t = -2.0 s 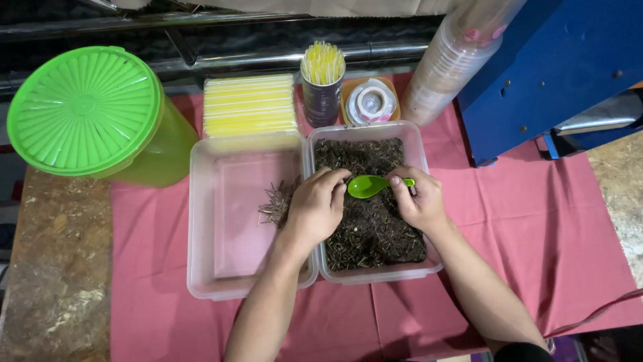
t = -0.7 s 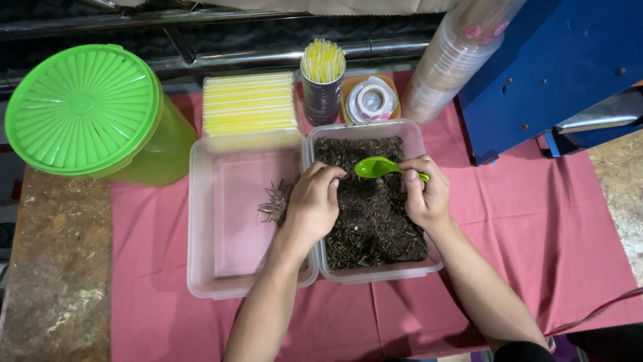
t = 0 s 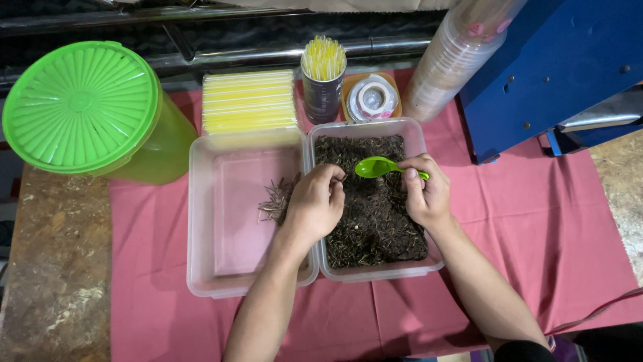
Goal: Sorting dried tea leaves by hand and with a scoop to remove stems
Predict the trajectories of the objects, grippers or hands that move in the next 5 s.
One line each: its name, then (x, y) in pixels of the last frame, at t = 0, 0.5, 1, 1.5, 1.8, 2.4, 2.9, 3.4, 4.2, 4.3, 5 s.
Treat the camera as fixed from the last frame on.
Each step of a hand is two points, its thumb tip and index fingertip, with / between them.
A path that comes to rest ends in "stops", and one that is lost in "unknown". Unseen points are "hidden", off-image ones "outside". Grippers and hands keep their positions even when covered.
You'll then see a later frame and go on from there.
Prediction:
left hand: (339, 183)/(343, 176) (340, 183)/(344, 174) (339, 182)/(346, 173) (338, 185)/(347, 177) (339, 183)/(348, 177) (343, 186)/(347, 180) (317, 185)/(327, 178) (279, 193)/(285, 191) (320, 183)/(322, 169) (318, 179)/(322, 170) (324, 183)/(330, 173)
right hand: (413, 167)/(400, 166) (411, 168)/(398, 166) (409, 169)/(396, 166) (409, 168)/(396, 166) (408, 168)/(396, 166) (408, 168)/(395, 167) (408, 168)/(395, 167) (409, 167)/(396, 166) (401, 168)/(389, 164) stops

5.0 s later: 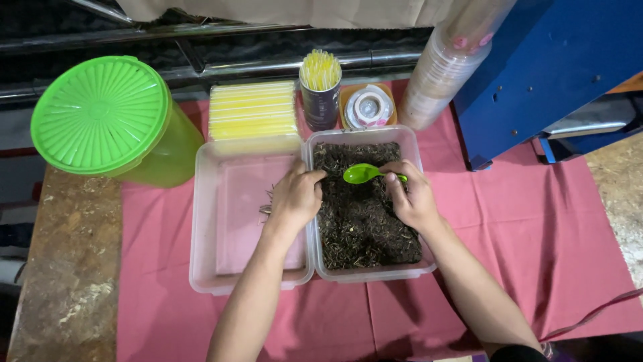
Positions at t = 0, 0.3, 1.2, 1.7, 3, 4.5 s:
thin dried tea stem: hidden hidden (340, 190) (340, 192) (327, 183) hidden
left hand: (321, 187)/(327, 179) (319, 188)/(325, 183) (339, 193)/(340, 190) (337, 197)/(340, 194) (328, 189)/(329, 175) (277, 197)/(284, 189)

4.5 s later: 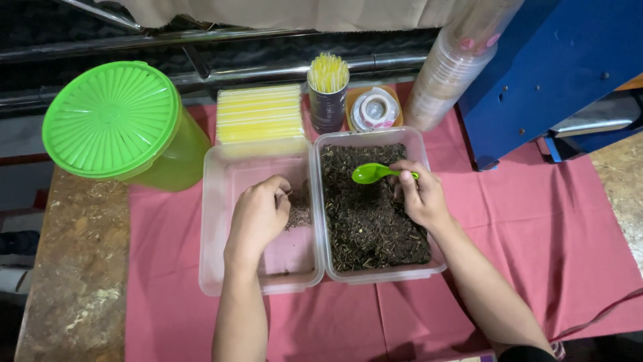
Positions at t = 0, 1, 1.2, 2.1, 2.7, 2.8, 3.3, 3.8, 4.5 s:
green plastic scoop: (378, 172) (364, 164) (361, 164) (360, 177) (364, 186) (365, 187) (373, 183) (398, 169) (395, 171)
left hand: (286, 199)/(292, 191) (316, 210)/(319, 193) (325, 212)/(324, 195) (325, 207)/(324, 195) (327, 214)/(325, 195) (329, 217)/(327, 197) (336, 217)/(336, 199) (331, 210)/(336, 198) (328, 210)/(334, 197)
right hand: (406, 171)/(392, 167) (383, 180)/(373, 170) (380, 182)/(369, 170) (383, 186)/(369, 180) (391, 188)/(376, 185) (392, 189)/(377, 185) (387, 185)/(384, 179) (411, 164)/(407, 164) (401, 168)/(400, 166)

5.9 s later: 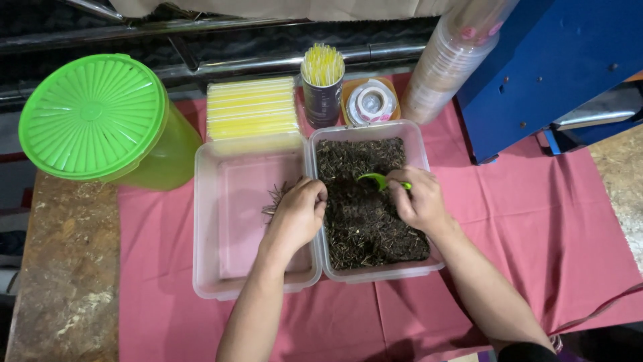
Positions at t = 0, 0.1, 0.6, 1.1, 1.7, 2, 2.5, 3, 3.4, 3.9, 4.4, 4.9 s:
green plastic scoop: (380, 180) (389, 169) (399, 172) (389, 178) (369, 188) (367, 187) (371, 184) stops
left hand: (324, 208)/(324, 203) (324, 208)/(324, 203) (324, 208)/(324, 203) (323, 207)/(324, 201) (324, 206)/(321, 201) (322, 208)/(322, 200) (324, 205)/(323, 200) (342, 208)/(341, 201) (345, 210)/(345, 204) (344, 212)/(343, 208) (342, 215)/(343, 204) (342, 217)/(342, 204)
right hand: (390, 183)/(385, 182) (409, 172)/(401, 171) (405, 163)/(406, 165) (399, 165)/(394, 169) (383, 189)/(376, 189) (381, 193)/(375, 190) (390, 189)/(382, 187) (392, 186)/(383, 186) (392, 185)/(383, 184) (393, 184)/(384, 184) stops

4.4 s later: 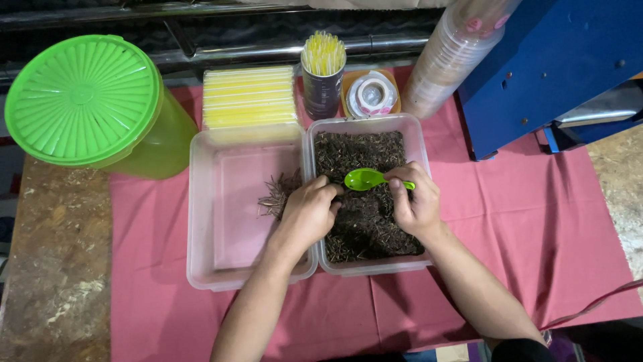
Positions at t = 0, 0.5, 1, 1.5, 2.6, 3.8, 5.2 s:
left hand: (340, 208)/(341, 197) (340, 211)/(340, 197) (338, 206)/(340, 200) (336, 197)/(334, 195) (336, 210)/(337, 198) (341, 202)/(337, 195) (342, 192)/(343, 189)
right hand: (394, 178)/(385, 177) (397, 176)/(387, 175) (397, 177)/(387, 176) (399, 183)/(388, 182) (381, 184)/(377, 182) (383, 181)/(379, 179) (385, 180)/(380, 180)

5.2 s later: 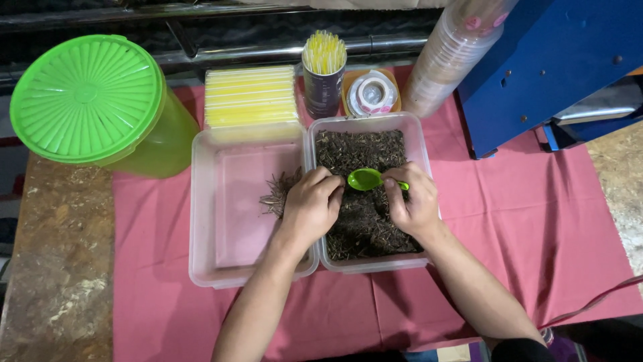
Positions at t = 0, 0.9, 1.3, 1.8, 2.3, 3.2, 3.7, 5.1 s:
green plastic scoop: (372, 179) (383, 157) (386, 152) (380, 158) (381, 159) (380, 162) (379, 170) (381, 169)
thin dried tea stem: hidden (338, 177) (334, 182) (303, 187) (288, 186) hidden hidden hidden
left hand: (343, 190)/(344, 187) (337, 182)/(340, 177) (334, 187)/(335, 181) (301, 193)/(302, 190) (284, 191)/(285, 195) (281, 197)/(274, 204) (346, 192)/(345, 189) (346, 186)/(349, 186)
right hand: (386, 178)/(381, 178) (412, 165)/(398, 162) (412, 169)/(401, 161) (400, 166)/(392, 160) stops

